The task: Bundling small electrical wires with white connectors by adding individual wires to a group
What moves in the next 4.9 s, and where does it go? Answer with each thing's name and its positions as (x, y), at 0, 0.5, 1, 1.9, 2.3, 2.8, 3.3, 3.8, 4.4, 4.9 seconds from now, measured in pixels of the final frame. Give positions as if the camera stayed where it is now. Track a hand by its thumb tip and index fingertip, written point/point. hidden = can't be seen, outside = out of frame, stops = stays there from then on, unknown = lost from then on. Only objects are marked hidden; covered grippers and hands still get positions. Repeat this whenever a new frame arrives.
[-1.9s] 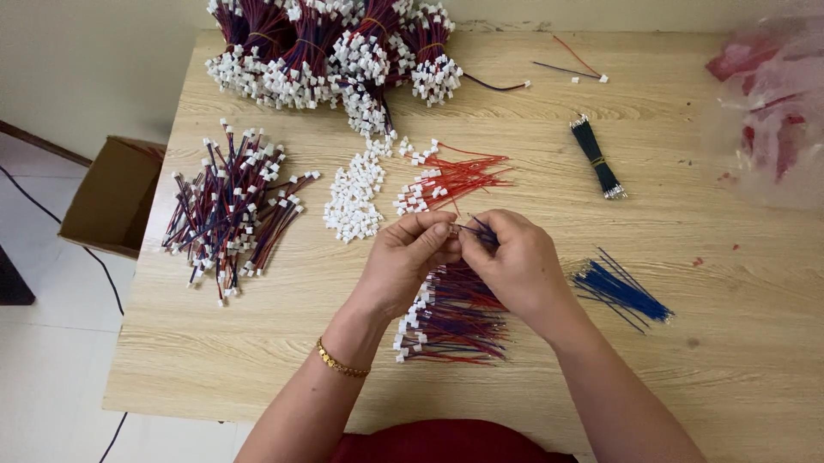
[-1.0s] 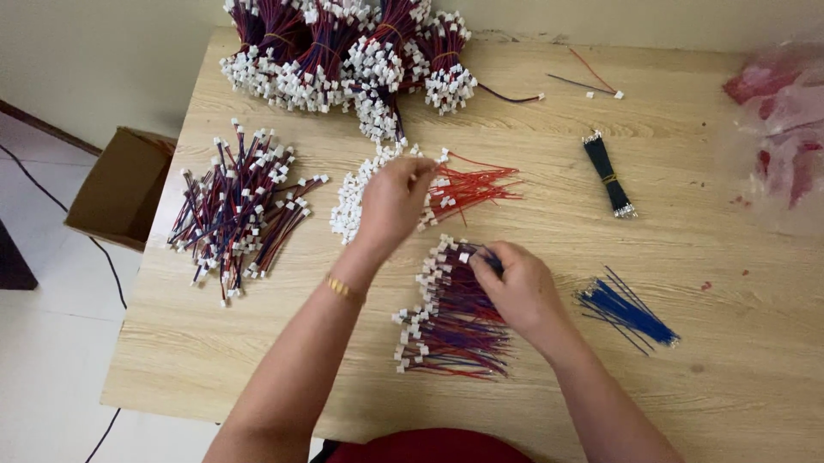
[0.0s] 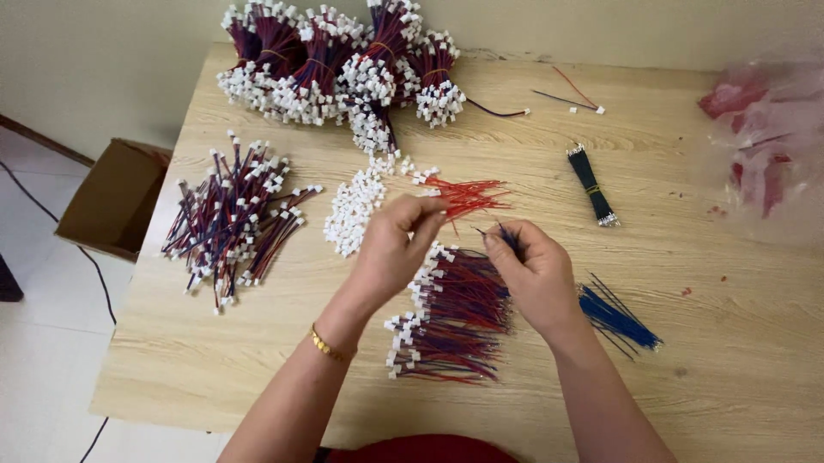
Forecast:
small bunch of blue wires: (510, 240) (491, 262) (484, 256) (479, 254) (481, 254) (482, 256) (480, 255) (472, 258) (488, 235) (494, 259)
red wire with white connector: (456, 208) (452, 255) (453, 252) (455, 250) (455, 250) (457, 251) (460, 249) (461, 259) hidden hidden
left hand: (441, 220)/(448, 211) (434, 245)/(446, 236) (437, 246)/(449, 238) (438, 243)/(451, 236) (437, 243)/(448, 238) (437, 244)/(448, 237) (451, 248)/(456, 241) (402, 176)/(407, 169) (403, 176)/(404, 165) (404, 180)/(408, 186)
right hand: (490, 240)/(487, 240) (472, 257)/(471, 256) (466, 255)/(470, 253) (467, 257)/(476, 254) (467, 256)/(474, 254) (466, 256)/(474, 259) (465, 255)/(470, 258) (461, 266)/(462, 272) (484, 238)/(482, 247) (470, 253)/(469, 255)

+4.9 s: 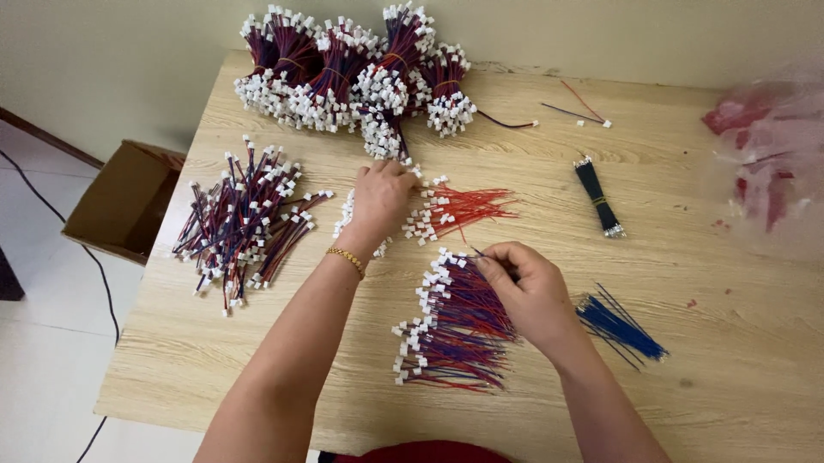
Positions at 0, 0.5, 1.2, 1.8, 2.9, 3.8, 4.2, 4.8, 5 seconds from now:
small bunch of blue wires: (505, 268) (497, 275) (498, 279) (495, 272) (486, 273) (513, 239) (504, 260) (514, 258) (515, 262)
red wire with white connector: (422, 188) (431, 217) (463, 269) (462, 266) (467, 264) hidden hidden hidden hidden
left hand: (413, 188)/(417, 194) (409, 222)/(419, 218) (453, 272)/(457, 263) (444, 262)/(447, 246) (458, 266)/(455, 257) (438, 181)/(434, 179) (420, 190)/(425, 183) (430, 182)/(432, 185) (426, 185)/(427, 178)
right hand: (481, 261)/(479, 263) (477, 267)/(470, 267) (472, 278)/(469, 276) (477, 274)/(478, 270) (472, 274)/(479, 275) (506, 239)/(502, 244) (487, 251)/(481, 250) (502, 258)/(496, 256) (496, 256)/(492, 254)

